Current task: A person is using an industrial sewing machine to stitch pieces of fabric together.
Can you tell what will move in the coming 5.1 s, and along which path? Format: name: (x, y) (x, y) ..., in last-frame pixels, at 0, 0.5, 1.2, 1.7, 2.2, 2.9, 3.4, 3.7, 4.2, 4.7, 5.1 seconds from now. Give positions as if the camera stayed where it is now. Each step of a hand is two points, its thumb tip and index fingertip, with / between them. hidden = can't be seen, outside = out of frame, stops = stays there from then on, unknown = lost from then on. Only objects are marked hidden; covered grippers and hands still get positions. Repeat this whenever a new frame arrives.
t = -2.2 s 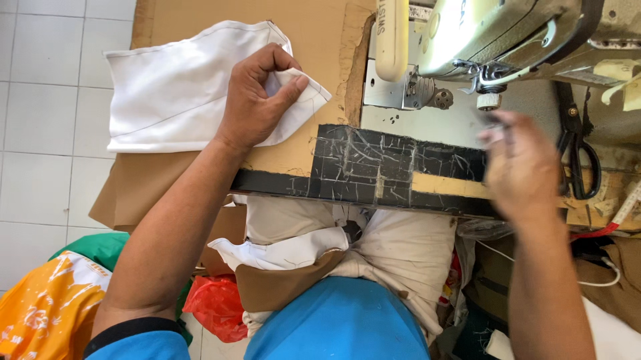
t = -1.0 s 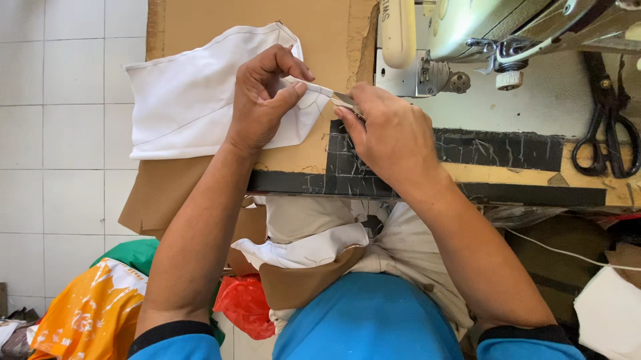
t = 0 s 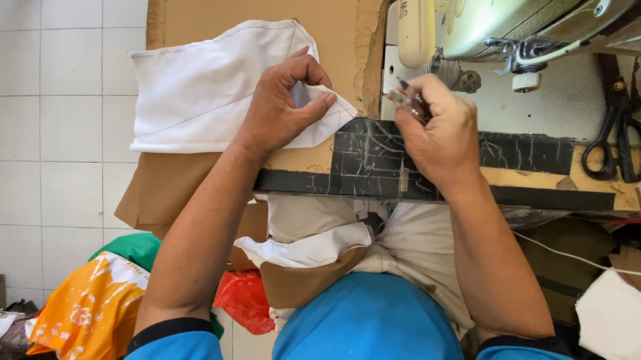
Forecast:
brown fabric panel with white pocket lining: (214, 112) (214, 110) (272, 147) (287, 150) (306, 164) (316, 170) (362, 236) (365, 275) (337, 251) (314, 212) (296, 157)
metal thread snips: (411, 102) (495, 149) (529, 120) stops
left hand: (330, 94)/(320, 93) (331, 91)/(320, 92) (400, 154)/(410, 138) (238, 120)/(202, 98) (277, 158)/(262, 163) (321, 177)/(309, 171) (379, 211)/(373, 148) (342, 269)/(365, 197) (310, 216)/(291, 223) (206, 140)/(185, 141) (186, 130)/(170, 130)
right hand: (398, 97)/(402, 107) (459, 159)/(450, 164) (524, 124)/(542, 96) (376, 120)/(375, 86) (341, 202)/(325, 141) (399, 175)/(403, 121) (404, 220)/(385, 170) (419, 256)/(373, 213) (406, 211)/(381, 180) (408, 138)/(398, 121) (394, 140)/(401, 109)

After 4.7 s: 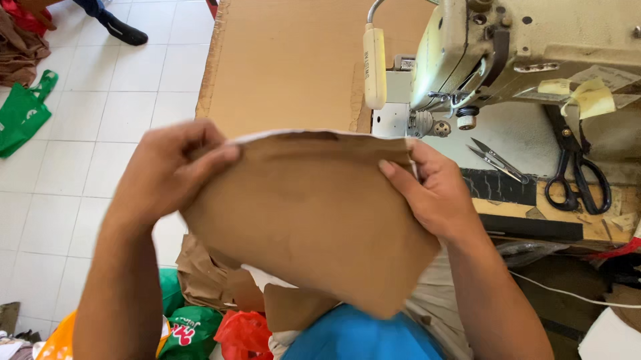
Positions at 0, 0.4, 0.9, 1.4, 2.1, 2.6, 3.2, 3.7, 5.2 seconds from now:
brown fabric panel with white pocket lining: (311, 215) (302, 181) (308, 182) (311, 186) (318, 189) (319, 190) (318, 189) (320, 187) (315, 180)
left hand: (235, 156)/(221, 157) (219, 156)/(208, 156) (265, 135)/(254, 125) (253, 160)/(244, 162) (246, 162)/(238, 152) (239, 204)/(219, 209) (244, 231)/(227, 240) (261, 226)/(246, 236) (270, 154)/(272, 142)
right hand: (383, 160)/(377, 148) (381, 170)/(386, 146) (372, 161)/(377, 143) (358, 156)/(365, 151) (387, 150)/(392, 149) (386, 169)/(401, 160) (384, 165)/(383, 141) (380, 165)/(379, 144) (309, 160)/(298, 148)

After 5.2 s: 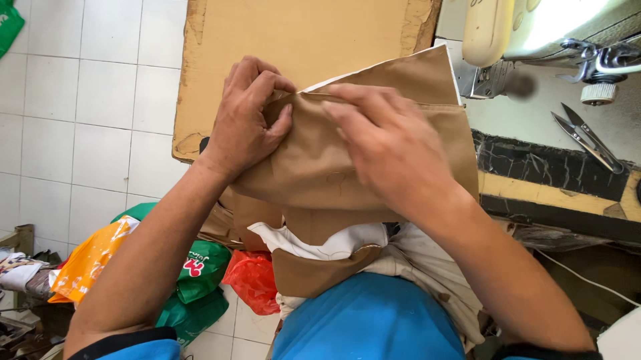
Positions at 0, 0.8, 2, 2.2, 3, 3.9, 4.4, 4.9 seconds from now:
brown fabric panel with white pocket lining: (346, 148) (340, 148) (352, 142) (353, 139) (358, 139) (357, 139) (365, 141) (363, 139)
left hand: (285, 106)/(290, 90) (255, 115)/(227, 125) (419, 131)/(422, 68) (431, 138)/(432, 68) (435, 122)/(430, 104) (444, 130)/(436, 124) (451, 126)/(443, 124) (453, 123)/(441, 119)
right hand: (341, 124)/(327, 105) (334, 127)/(336, 81) (466, 219)/(488, 194) (458, 211)/(472, 183) (461, 210)/(471, 184) (462, 224)/(453, 204) (477, 178)/(506, 121) (465, 177)/(485, 138)

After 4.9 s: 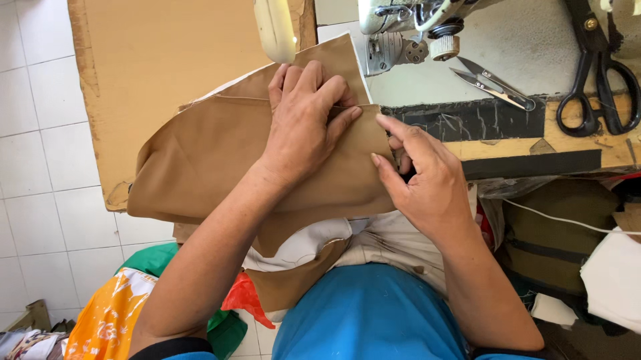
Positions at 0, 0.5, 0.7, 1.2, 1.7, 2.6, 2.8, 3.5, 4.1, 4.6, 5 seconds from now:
brown fabric panel with white pocket lining: (270, 148) (268, 149) (268, 151) (268, 153) (268, 162) (268, 156) (265, 157) stops
left hand: (355, 107)/(341, 107) (347, 115)/(330, 116) (343, 117)/(322, 116) (349, 122)/(324, 109) (298, 110)/(279, 62) (211, 120)/(187, 117) (197, 126)/(181, 125) (199, 116)/(167, 128) (184, 105)/(163, 112) (284, 170)/(251, 100) (249, 131)/(212, 64)
right hand: (379, 157)/(380, 116) (381, 151)/(373, 137) (381, 153)/(372, 139) (390, 157)/(378, 148) (334, 175)/(337, 112) (341, 134)/(332, 108) (342, 124)/(332, 109) (339, 126)/(331, 106) (336, 131)/(329, 109) (364, 121)/(351, 101) (363, 126)/(355, 100)

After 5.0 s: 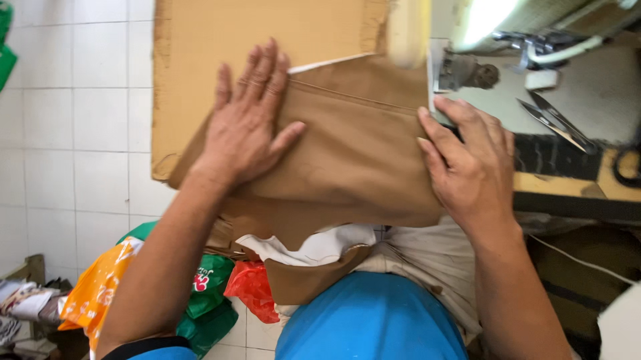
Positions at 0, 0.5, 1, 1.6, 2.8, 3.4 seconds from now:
brown fabric panel with white pocket lining: (316, 150) (320, 139) (320, 130) (315, 125) (311, 106) (306, 107)
left hand: (304, 125)/(285, 55) (411, 177)/(422, 123) (416, 195)/(437, 123) (414, 180)/(440, 110) (418, 181)/(450, 114) (419, 193)/(433, 120)
right hand: (423, 139)/(420, 112) (432, 141)/(441, 108) (447, 96)/(453, 86) (462, 93)/(445, 85) (466, 98)/(467, 70) (460, 148)/(452, 132)

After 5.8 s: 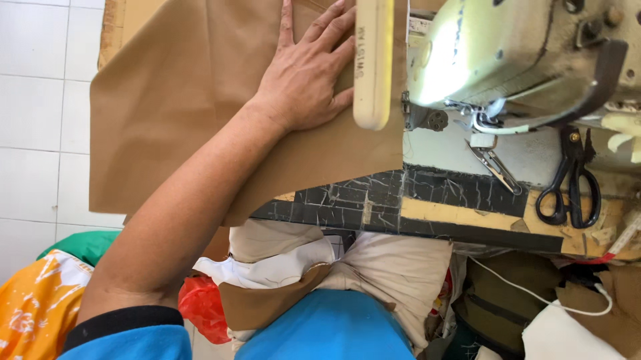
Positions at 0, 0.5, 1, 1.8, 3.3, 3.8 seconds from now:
brown fabric panel with white pocket lining: (245, 95) (226, 100) (181, 133) (173, 171) (184, 155) (185, 140)
metal thread snips: (494, 165) (494, 165) (494, 165) (497, 145) (303, 119) (306, 133)
left hand: (367, 86)/(371, 26) (342, 84)/(338, 23) (249, 114)/(230, 54) (374, 211)/(390, 155) (251, 156)/(222, 94) (232, 127)/(206, 60)

